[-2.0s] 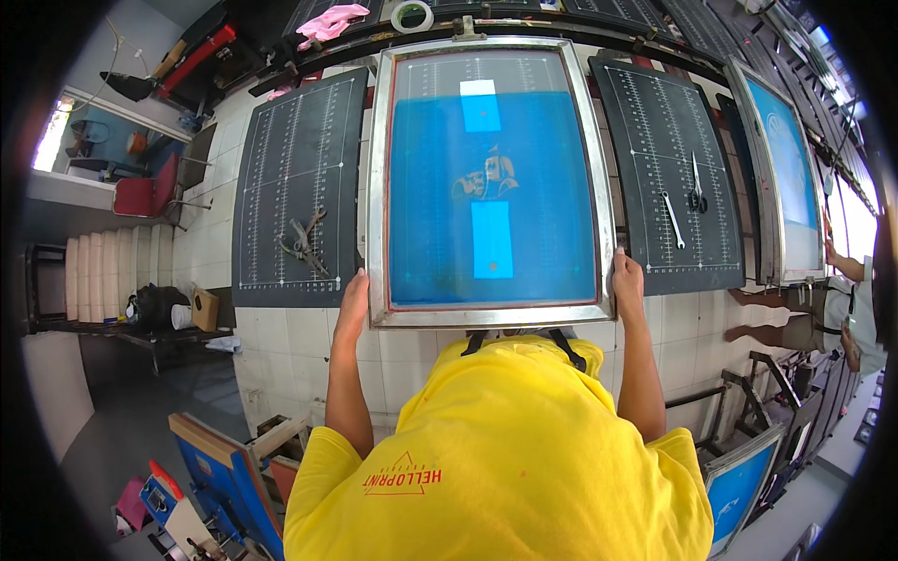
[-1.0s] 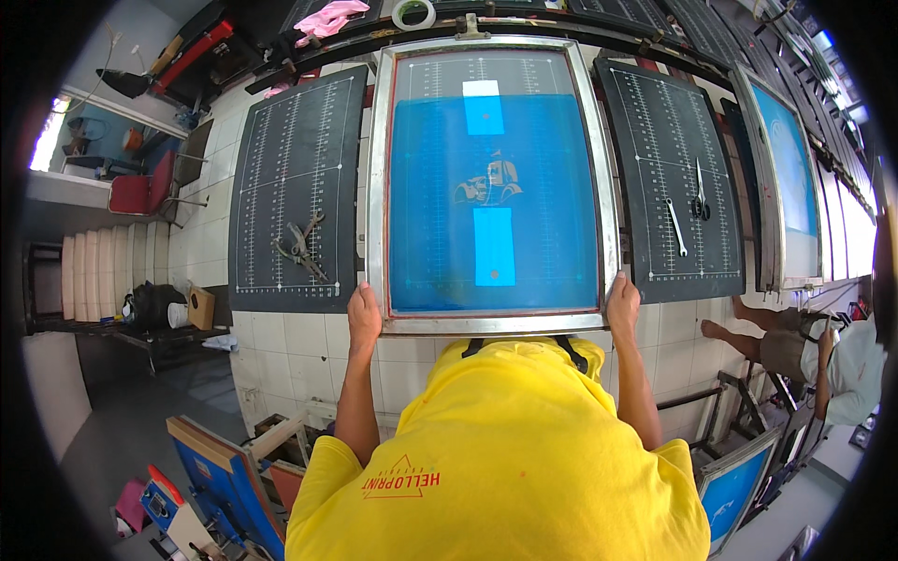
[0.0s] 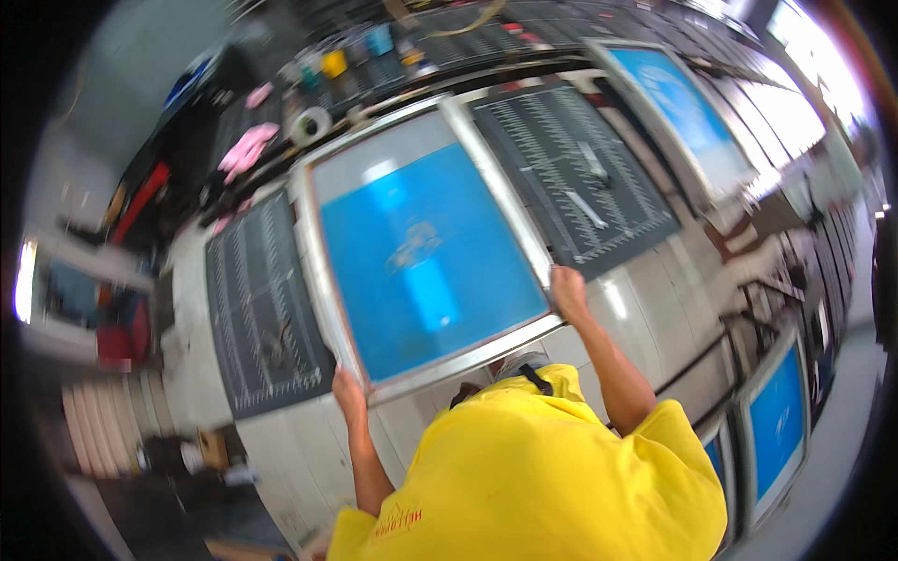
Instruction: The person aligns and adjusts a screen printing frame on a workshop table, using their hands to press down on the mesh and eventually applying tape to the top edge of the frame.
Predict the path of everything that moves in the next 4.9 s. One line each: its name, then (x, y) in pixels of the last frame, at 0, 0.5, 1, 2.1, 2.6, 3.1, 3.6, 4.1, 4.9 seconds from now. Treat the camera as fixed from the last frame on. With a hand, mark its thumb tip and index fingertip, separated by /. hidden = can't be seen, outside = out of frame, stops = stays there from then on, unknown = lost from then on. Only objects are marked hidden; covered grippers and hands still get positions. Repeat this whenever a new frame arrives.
aluminium screen frame with blue scooter stencil: (418, 245) (505, 216) (732, 229) (790, 405) (778, 422) (780, 420) (779, 421) (777, 419) (779, 413)
left hand: (338, 367)/(349, 368) (368, 342)/(370, 340) (554, 215)/(544, 238) (795, 304)/(782, 297) (797, 332)/(785, 321) (795, 334)/(787, 322) (792, 340)/(790, 326) (788, 340)/(787, 326) (733, 301)/(729, 301)
right hand: (554, 267)/(552, 277) (625, 293)/(617, 299) (726, 343)/(712, 350) (725, 448)/(723, 438) (721, 435)/(721, 431) (724, 432)/(724, 422) (732, 429)/(722, 427) (730, 428)/(720, 428) (734, 396)/(734, 397)

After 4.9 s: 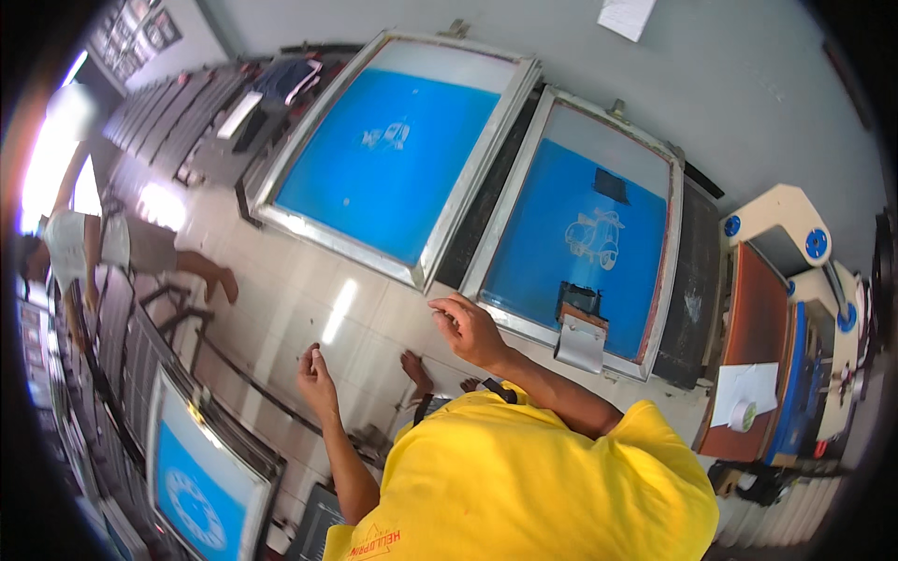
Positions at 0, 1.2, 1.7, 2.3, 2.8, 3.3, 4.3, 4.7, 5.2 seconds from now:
aluminium screen frame with round Scoot Chill stencil: (203, 484) (203, 484) (206, 486) (216, 475) (208, 496) outside outside outside outside
left hand: (313, 351)/(315, 345) (311, 458)/(311, 449) (278, 506)/(278, 512) (268, 497)/(272, 502) (273, 518)/(277, 523) outside outside/(725, 550) outside outside
right hand: (434, 316)/(431, 306) (286, 391)/(279, 389) (176, 399)/(173, 395) (166, 392)/(156, 383) (149, 396)/(141, 391) (243, 527)/(229, 523) outside outside/(579, 557) outside

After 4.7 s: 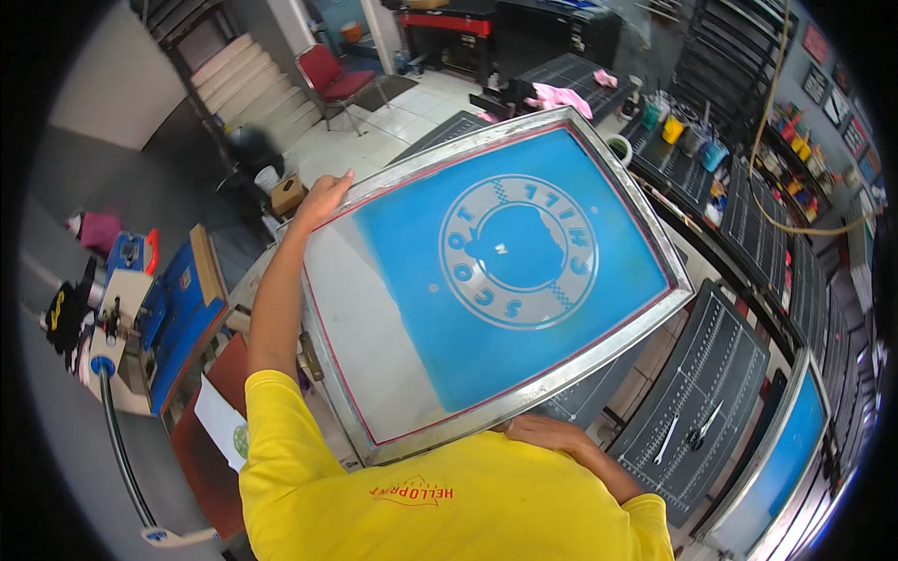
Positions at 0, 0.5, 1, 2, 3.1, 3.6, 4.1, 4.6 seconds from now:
aluminium screen frame with round Scoot Chill stencil: (480, 273) (548, 279) (565, 314) (630, 311) (581, 310) stops
left hand: (353, 170)/(335, 197) (486, 124)/(461, 142) (580, 141)/(571, 138) (504, 257)/(525, 270) (501, 244)/(504, 237) (503, 240)/(505, 234) (495, 249)/(500, 247) (488, 253)/(494, 251)
right hand: (499, 426)/(488, 425) (671, 305)/(641, 304) (701, 223)/(705, 249) (760, 324)/(753, 348) (648, 394)/(635, 404) (645, 389)/(632, 401) stops

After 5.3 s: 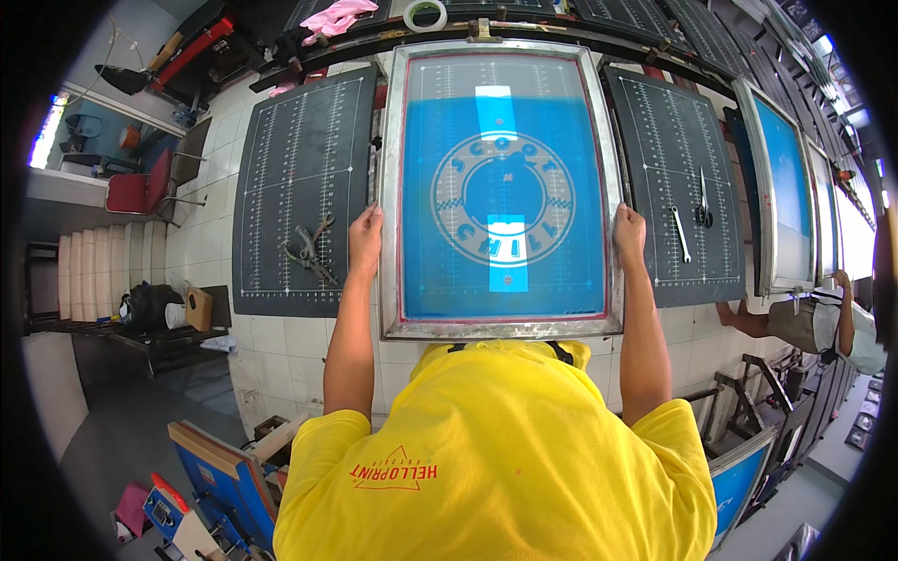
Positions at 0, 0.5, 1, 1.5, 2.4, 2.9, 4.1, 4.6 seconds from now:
left hand: (379, 209)/(381, 202) (379, 209)/(381, 201) (379, 208)/(382, 202) (377, 209)/(381, 200) (378, 210)/(382, 201) (378, 233)/(380, 226) (375, 239)/(378, 232) (376, 241)/(375, 233)
right hand: (622, 203)/(619, 221) (622, 204)/(619, 221) (623, 204)/(620, 224) (623, 204)/(620, 222) (622, 205)/(619, 221) (626, 229)/(621, 236) stops

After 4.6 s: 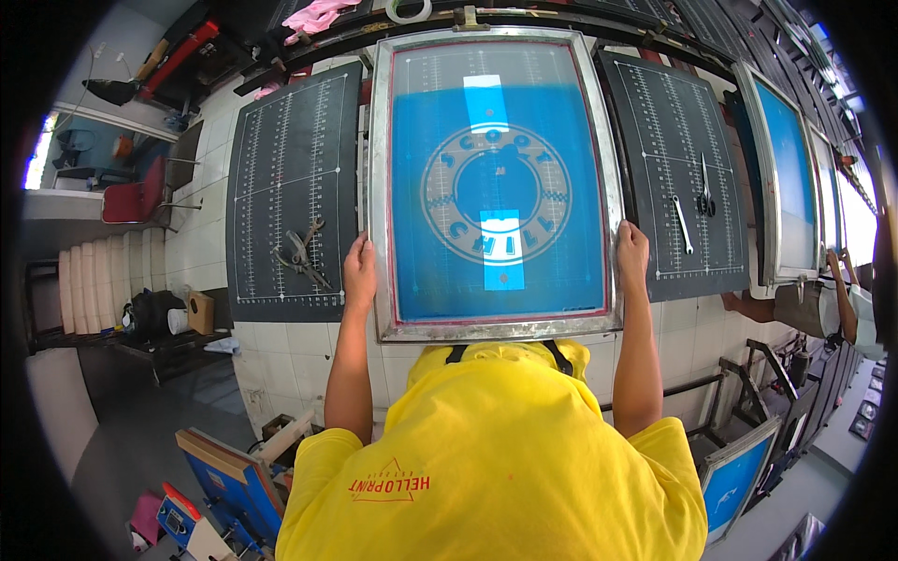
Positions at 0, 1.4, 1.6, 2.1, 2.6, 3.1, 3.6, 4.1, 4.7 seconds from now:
left hand: (368, 242)/(367, 233) (464, 159)/(456, 132) (483, 149)/(479, 122) (456, 127)/(454, 108) (426, 125)/(418, 100) (471, 149)/(477, 111) (472, 144)/(476, 107) (473, 146)/(478, 113) (367, 154)/(362, 146)

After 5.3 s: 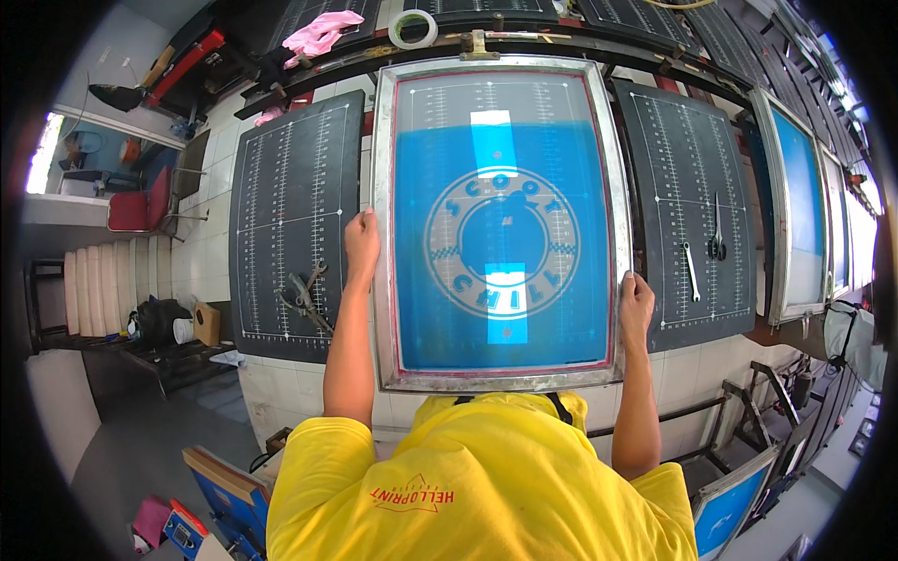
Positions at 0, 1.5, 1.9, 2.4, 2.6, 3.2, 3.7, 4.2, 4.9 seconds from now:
left hand: (369, 209)/(377, 222) (506, 198)/(509, 165) (508, 207)/(510, 170) (507, 207)/(510, 169) unknown
right hand: (631, 273)/(625, 279) (627, 183)/(627, 183) (628, 187)/(626, 188) (632, 164)/(625, 172) (631, 156)/(620, 164) (636, 232)/(639, 220) (623, 375)/(626, 367) (582, 374)/(577, 372) (549, 370)/(541, 367)

